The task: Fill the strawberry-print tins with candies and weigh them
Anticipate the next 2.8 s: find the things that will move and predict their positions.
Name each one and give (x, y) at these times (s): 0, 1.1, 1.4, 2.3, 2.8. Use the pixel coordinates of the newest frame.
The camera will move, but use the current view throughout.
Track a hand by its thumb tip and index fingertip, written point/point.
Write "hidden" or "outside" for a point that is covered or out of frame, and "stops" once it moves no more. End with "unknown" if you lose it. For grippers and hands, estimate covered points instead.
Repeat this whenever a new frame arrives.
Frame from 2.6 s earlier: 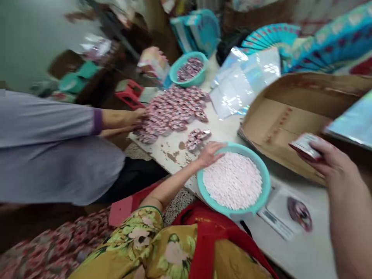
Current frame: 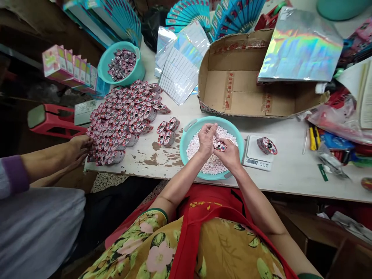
strawberry-print tin: (267, 146) (267, 146) (267, 146) (266, 148) (275, 144)
strawberry-print tin: (220, 144) (224, 148) (222, 156) (285, 181) (291, 175)
left hand: (218, 123)/(215, 130) (205, 118)/(209, 126) unknown
right hand: (215, 149)/(215, 142) (216, 152)/(219, 142) (218, 160)/(221, 150) (283, 180)/(288, 175) (288, 174)/(294, 169)

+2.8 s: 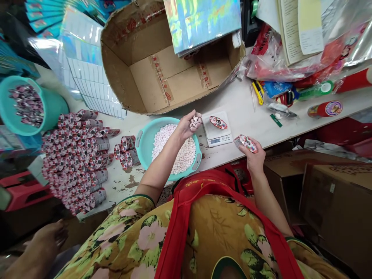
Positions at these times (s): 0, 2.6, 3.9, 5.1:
strawberry-print tin: (246, 143) (221, 131) stops
strawberry-print tin: hidden (168, 96) (175, 161) (178, 157)
left hand: (200, 107)/(200, 116) (181, 150)/(179, 148) (146, 156)/(156, 162) (148, 152)/(160, 157)
right hand: (239, 146)/(247, 137) (156, 94)/(162, 88) (173, 168)/(171, 161) (175, 165)/(173, 156)

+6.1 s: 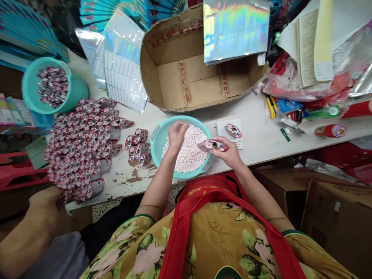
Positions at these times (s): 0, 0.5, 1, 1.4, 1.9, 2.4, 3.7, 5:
strawberry-print tin: (233, 130) (220, 127) (211, 147) (203, 149) (246, 148) (262, 160) (235, 129) (228, 134)
strawberry-print tin: (212, 145) (240, 126) (233, 127) (233, 127) (233, 127) (233, 127) hidden (195, 159)
right hand: (211, 150)/(213, 138) (236, 127)/(242, 121) (206, 155)/(208, 146) (200, 155)/(205, 149) (236, 156)/(241, 145) (254, 161)/(263, 156) (231, 132)/(239, 124) (193, 172)/(198, 159)

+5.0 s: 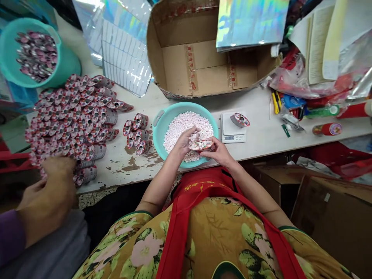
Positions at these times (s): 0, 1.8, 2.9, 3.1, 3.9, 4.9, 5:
strawberry-print tin: (240, 120) (161, 126) (141, 127) stops
strawberry-print tin: (201, 144) (236, 121) (239, 129) stops
strawberry-print tin: hidden hidden hidden (213, 57) (228, 132) (191, 138) (202, 137)
left hand: (196, 124)/(197, 130) (168, 132)/(165, 131) (174, 139)/(177, 141) (182, 133)/(185, 134) (180, 128)/(183, 132) (181, 127)/(183, 131) (178, 130)/(179, 133)
right hand: (200, 155)/(204, 145) (233, 124)/(241, 120) unknown

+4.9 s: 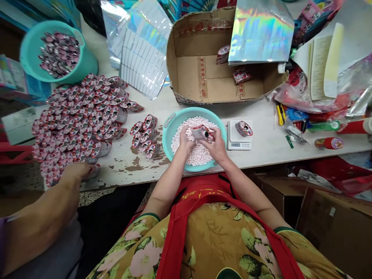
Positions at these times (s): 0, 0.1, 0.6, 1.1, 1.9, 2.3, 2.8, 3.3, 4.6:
strawberry-print tin: (244, 129) (244, 129) (244, 129) (244, 129) (244, 129) (244, 129) (244, 129) (244, 129) (215, 111)
strawberry-print tin: (202, 134) (213, 134) (198, 137) (197, 136) (205, 138) (208, 138) (209, 139) (220, 155) (251, 135)
left hand: (191, 125)/(192, 129) (188, 127)/(189, 130) (191, 120)/(191, 125) (188, 114)/(188, 126) (198, 114)/(199, 126) (204, 115)/(203, 128) (210, 113)/(206, 124) (196, 125)/(196, 127) (209, 116)/(211, 114)
right hand: (201, 141)/(206, 129) (208, 138)/(215, 129) (196, 142)/(195, 135) (195, 142)/(196, 134) (200, 143)/(201, 136) (203, 144)/(203, 136) (202, 144)/(202, 138) (214, 160)/(215, 150) (247, 137)/(252, 133)

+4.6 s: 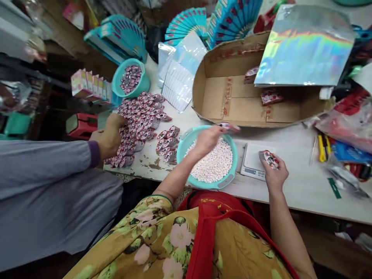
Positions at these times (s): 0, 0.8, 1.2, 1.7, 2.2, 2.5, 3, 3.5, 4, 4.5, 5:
strawberry-print tin: (228, 128) (171, 134) stops
strawberry-print tin: (271, 97) (264, 105) (250, 139) (215, 162) (208, 160) (208, 158) (210, 158) (210, 160) (211, 160) (211, 160) (269, 197)
left hand: (218, 134)/(221, 132) (192, 146)/(193, 147) (219, 153)/(215, 154) (199, 146)/(198, 149) (202, 143)/(201, 148) (201, 141)/(201, 147) (209, 142)/(206, 143) (203, 137)/(204, 147) (205, 138)/(207, 144) (198, 133)/(199, 138) (254, 164)/(253, 163)
right hand: (263, 161)/(272, 157) (257, 102)/(265, 104) (240, 141)/(248, 131) (209, 166)/(212, 157) (204, 164)/(206, 158) (204, 163)/(206, 156) (205, 163)/(207, 156) (205, 163)/(207, 154) (204, 161)/(208, 153) (206, 163)/(208, 154) (261, 197)/(269, 190)

